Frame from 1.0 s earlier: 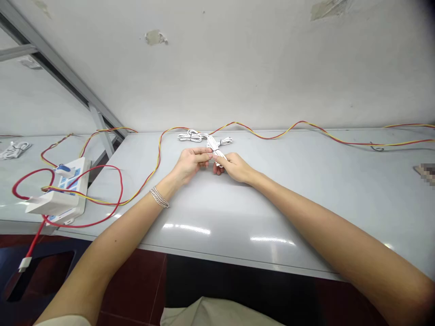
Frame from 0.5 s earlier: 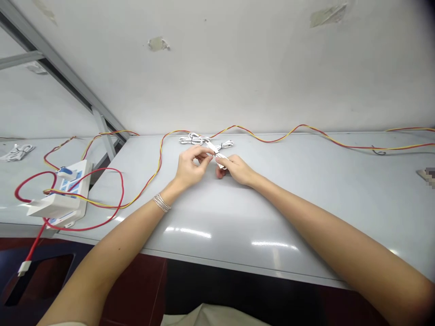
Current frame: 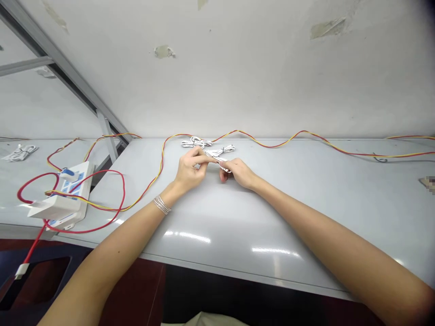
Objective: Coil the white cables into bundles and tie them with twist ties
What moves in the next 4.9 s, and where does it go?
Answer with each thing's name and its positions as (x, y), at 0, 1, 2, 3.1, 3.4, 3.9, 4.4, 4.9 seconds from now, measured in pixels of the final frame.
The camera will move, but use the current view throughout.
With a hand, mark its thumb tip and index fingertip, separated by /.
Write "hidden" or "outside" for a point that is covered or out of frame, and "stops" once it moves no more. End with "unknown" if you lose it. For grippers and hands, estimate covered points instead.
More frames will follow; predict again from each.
white cable bundle: (219, 161) (221, 154) (215, 159) (222, 155) (219, 159) (203, 150) (202, 150) (200, 151)
black twist tie: (219, 163) (216, 169) hidden (218, 172) (218, 172) (215, 170) stops
left hand: (208, 159)/(218, 161) (214, 166)/(215, 164) (215, 156)/(215, 160) (217, 162)/(217, 152) (212, 163)/(216, 160) (197, 157)/(197, 158) (200, 156)/(200, 159) (196, 156)/(197, 157)
right hand: (219, 162)/(222, 180) (219, 161)/(220, 175) (215, 169)/(219, 176) (221, 158)/(221, 154) (218, 164)/(217, 154) (215, 172)/(219, 170) stops

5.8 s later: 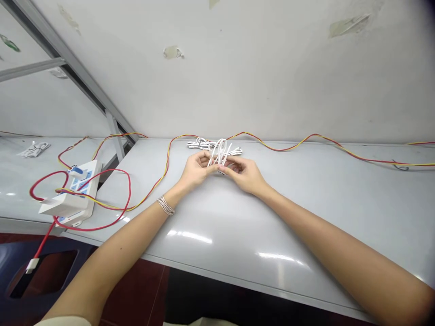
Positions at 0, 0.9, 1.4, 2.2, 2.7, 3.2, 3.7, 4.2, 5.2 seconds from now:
white cable bundle: (220, 155) (220, 155) (221, 155) (220, 161) (221, 159) (225, 158) (220, 159) (221, 160) (223, 171)
left hand: (224, 168)/(212, 163) (217, 158)/(211, 160) (218, 161)/(209, 142) (214, 151)/(210, 167) (222, 165)/(218, 158) (222, 167)/(223, 158) (218, 159)/(214, 152) (217, 156)/(216, 156) (215, 174)/(213, 175)
right hand: (220, 167)/(219, 159) (226, 161)/(228, 159) (227, 158)/(226, 159) (223, 165)/(221, 160) (225, 161)/(227, 156) (230, 156)/(232, 154) (229, 159)/(229, 156) (228, 160)/(228, 156) (233, 169)/(225, 163)

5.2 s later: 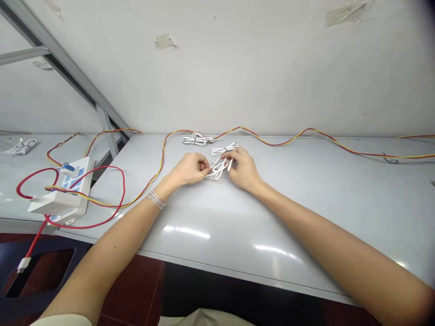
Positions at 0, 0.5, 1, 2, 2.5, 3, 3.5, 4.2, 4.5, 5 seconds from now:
white cable bundle: (219, 168) (218, 167) (212, 174) (219, 163) (224, 160) (221, 162) (216, 165) (221, 170) (212, 162) (207, 160)
left hand: (211, 170)/(209, 171) (216, 156)/(210, 161) (208, 157)/(209, 159) (208, 159)/(207, 157) (219, 174)/(222, 154) (222, 169)/(218, 158) (217, 162)/(213, 158) (230, 182)/(227, 170) (219, 158)/(212, 164) (213, 153)/(204, 163)
right hand: (229, 165)/(221, 160) (226, 167)/(216, 154) (223, 171)/(209, 166) (231, 167)/(222, 159) (225, 164)/(221, 163) (223, 169)/(216, 163) (215, 175)/(210, 168) (212, 179)/(214, 180) (210, 174)/(216, 166) (230, 167)/(225, 167)

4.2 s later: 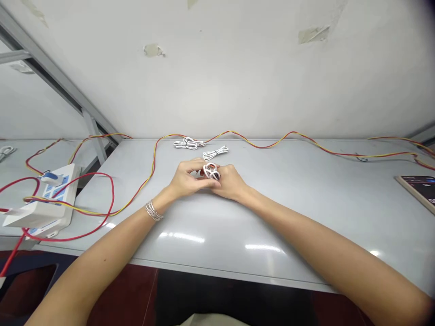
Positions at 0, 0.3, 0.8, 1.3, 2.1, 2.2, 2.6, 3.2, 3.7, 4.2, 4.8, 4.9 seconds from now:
white cable bundle: (211, 172) (202, 165) (197, 163) (205, 170) (197, 160) (198, 159) (204, 164) (201, 164) (202, 165) (206, 174) (208, 173) (209, 171)
black twist tie: hidden hidden (217, 170) (214, 164) (206, 174) (208, 175) (220, 166) hidden hidden (208, 175) (207, 173) (208, 171)
left hand: (219, 183)/(217, 173) (208, 160)/(203, 167) (203, 156)/(195, 166) (211, 164)/(205, 168) (199, 149)/(193, 158) (198, 149)/(193, 157) (207, 159)/(204, 160) (211, 160)/(208, 162) (214, 167)/(208, 163) (210, 176)/(205, 173) (209, 174)/(206, 170) (210, 173)/(208, 169)
right hand: (203, 182)/(205, 182) (200, 176)/(206, 169) (221, 169)/(216, 169) (215, 163)/(216, 163) (210, 173)/(207, 175) (213, 172)/(208, 175) (215, 159)/(215, 152) (207, 167)/(206, 164) (211, 164)/(209, 159) (206, 170)/(206, 165) (209, 168)/(207, 170) (209, 167)/(206, 172)

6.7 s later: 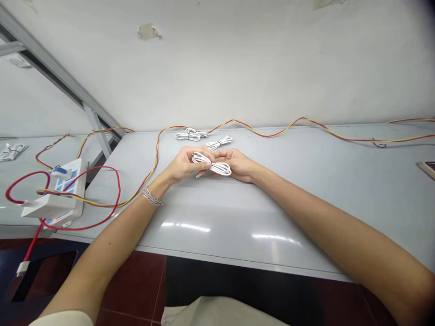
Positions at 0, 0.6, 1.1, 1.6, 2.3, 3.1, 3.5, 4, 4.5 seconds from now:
white cable bundle: (211, 164) (208, 160) (207, 162) (207, 164) (207, 165) (210, 159) (213, 157) (211, 153) (208, 150)
black twist tie: (211, 164) (209, 160) (208, 162) (207, 163) (207, 164) (210, 158) (213, 156) (212, 151) (211, 152)
left hand: (214, 166)/(214, 164) (213, 163)/(210, 158) (210, 165)/(207, 158) (208, 166)/(207, 151) (209, 167)/(205, 153) (211, 155)/(205, 144) (207, 158)/(212, 148) (213, 149)/(209, 145) (215, 157)/(213, 158)
right hand: (211, 166)/(209, 162) (212, 155)/(212, 153) (210, 163)/(211, 154) (208, 164)/(208, 154) (208, 165)/(211, 162) (213, 155)/(211, 155) (213, 153)/(215, 153) (214, 151)/(218, 151) (219, 154)/(214, 155)

